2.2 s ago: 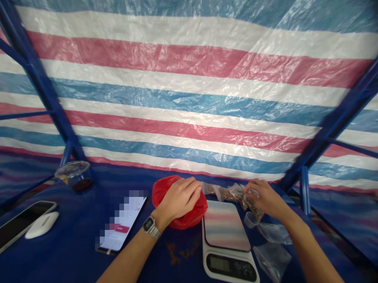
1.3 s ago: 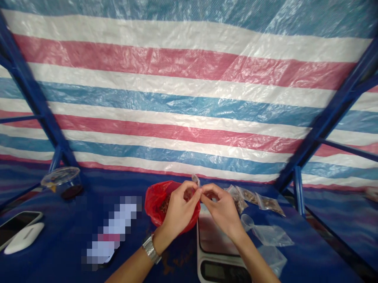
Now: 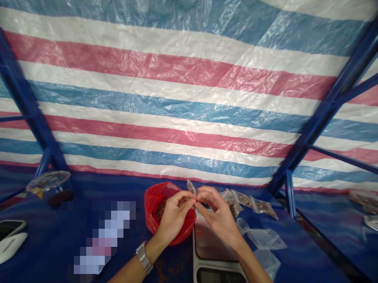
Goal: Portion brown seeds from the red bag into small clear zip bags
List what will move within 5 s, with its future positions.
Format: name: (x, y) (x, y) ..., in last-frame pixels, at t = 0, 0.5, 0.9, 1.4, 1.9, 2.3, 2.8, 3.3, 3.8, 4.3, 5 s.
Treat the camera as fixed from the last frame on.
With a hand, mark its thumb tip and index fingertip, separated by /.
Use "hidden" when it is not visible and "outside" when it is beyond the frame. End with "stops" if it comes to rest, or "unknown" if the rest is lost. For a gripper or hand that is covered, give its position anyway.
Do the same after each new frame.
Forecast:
small clear zip bag: (192, 191) (194, 190) (196, 200) (189, 195) (186, 199) (181, 200) (181, 197) (180, 198) (182, 197) (183, 200) (186, 201)
left hand: (197, 199)/(196, 198) (196, 198)/(194, 201) (194, 197)/(192, 208) (183, 188)/(179, 195) (184, 208)/(189, 190) (180, 209)/(187, 191) (174, 206)/(187, 187) (180, 204)/(189, 183) (175, 203)/(192, 184) (175, 200)/(193, 182) (178, 208)/(191, 180)
right hand: (196, 204)/(199, 192) (196, 203)/(196, 198) (200, 200)/(200, 197) (199, 196)/(201, 187) (190, 203)/(193, 192) (191, 203)/(193, 193) (193, 204)/(190, 201) (195, 205)/(190, 199) (196, 204)/(190, 202) (197, 205)/(190, 203) (196, 202)/(190, 198)

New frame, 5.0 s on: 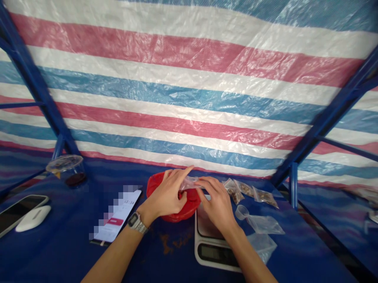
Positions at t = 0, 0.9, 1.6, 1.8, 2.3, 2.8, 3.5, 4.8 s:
small clear zip bag: (190, 184) (255, 206) stops
small clear zip bag: (266, 197) (266, 197) (262, 192) (266, 186) (206, 179) (196, 177) (197, 181) (200, 178)
left hand: (182, 192)/(194, 167) (178, 185)/(193, 167) (178, 182)/(192, 167) (180, 182)/(193, 168) (206, 194)/(210, 192) (204, 191)/(203, 193) stops
right hand: (199, 188)/(193, 184) (261, 193)/(255, 191) (259, 193)/(259, 195) (272, 184)/(271, 185) (217, 187)/(220, 182) (205, 196)/(206, 192) (203, 196)/(204, 189) (203, 195)/(205, 184)

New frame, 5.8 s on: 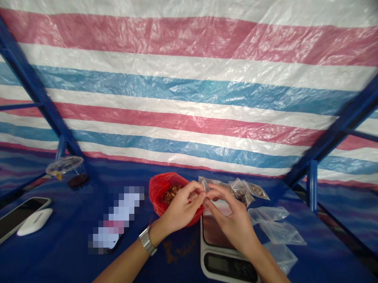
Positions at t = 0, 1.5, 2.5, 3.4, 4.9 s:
small clear zip bag: (204, 186) (203, 188) (198, 184) (188, 177) (185, 179)
left hand: (206, 192)/(206, 196) (203, 189)/(201, 197) (191, 181)/(189, 190) (184, 192)/(185, 167) (184, 189)/(186, 164)
right hand: (208, 200)/(207, 186) (207, 200)/(206, 197) (221, 188)/(222, 178) (186, 183)/(186, 177) (189, 177)/(185, 167)

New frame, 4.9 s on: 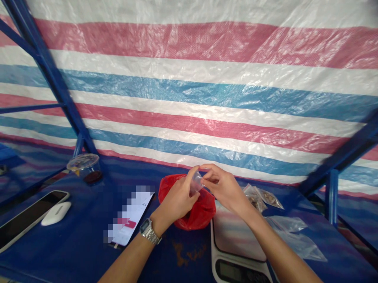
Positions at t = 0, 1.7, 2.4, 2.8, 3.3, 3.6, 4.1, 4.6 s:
small clear zip bag: (197, 182) (286, 210) stops
small clear zip bag: (269, 198) (269, 198) (273, 181) (273, 179) (275, 178) (277, 178) (276, 170) (278, 165)
red plastic bag of seeds: (187, 204) (187, 204) (188, 202) (187, 202) (188, 202) (189, 202) (188, 200) (185, 194)
left hand: (195, 193)/(198, 167) (198, 196)/(205, 199) (196, 204)/(201, 208) (193, 206)/(197, 210) (197, 194)/(197, 200) (189, 184)/(191, 186) (210, 199)/(211, 206) (205, 196)/(213, 192)
right hand: (201, 181)/(197, 170) (281, 197)/(269, 190) (266, 185)/(268, 184) (266, 182)/(267, 182) (267, 182)/(268, 181) (269, 181)/(269, 180) (268, 174)/(268, 172) (265, 167)/(265, 165)

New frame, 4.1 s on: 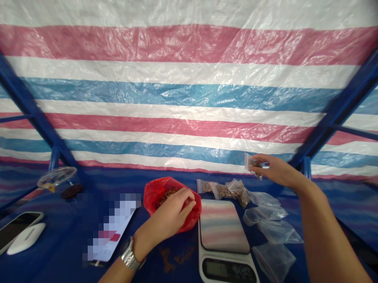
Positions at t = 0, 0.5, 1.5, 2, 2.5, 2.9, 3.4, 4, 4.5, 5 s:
small clear zip bag: (253, 164) (251, 158) (193, 188) (191, 188) (181, 181) (181, 179) (180, 181) (179, 180) (219, 175) (260, 188)
left hand: (195, 199)/(196, 205) (191, 196)/(198, 191) (195, 185)/(193, 193) (191, 185)/(190, 194) (177, 176)/(176, 182) (169, 175)/(168, 174) (180, 192)/(181, 175) (179, 186)/(182, 172) (184, 190)/(181, 166) (181, 185)/(183, 170)
right hand: (250, 167)/(250, 166) (244, 162)/(245, 159) (200, 184)/(191, 176) (191, 191)/(193, 198) (192, 171)/(193, 171) (189, 175)/(190, 167) (186, 182)/(181, 168) (188, 179)/(181, 168) (227, 168)/(222, 162) unknown

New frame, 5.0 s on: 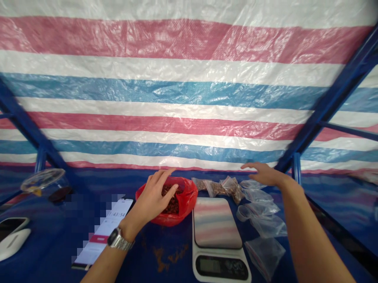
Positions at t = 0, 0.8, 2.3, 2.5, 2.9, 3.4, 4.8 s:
small clear zip bag: (234, 189) (206, 168) (175, 182) (168, 182) (172, 181) (172, 185) (174, 182)
left hand: (175, 184)/(176, 169) (183, 187)/(185, 193) (172, 182)/(167, 189) (162, 175)/(162, 182) (163, 183)/(165, 171) (173, 195)/(175, 170) (171, 194)/(177, 170)

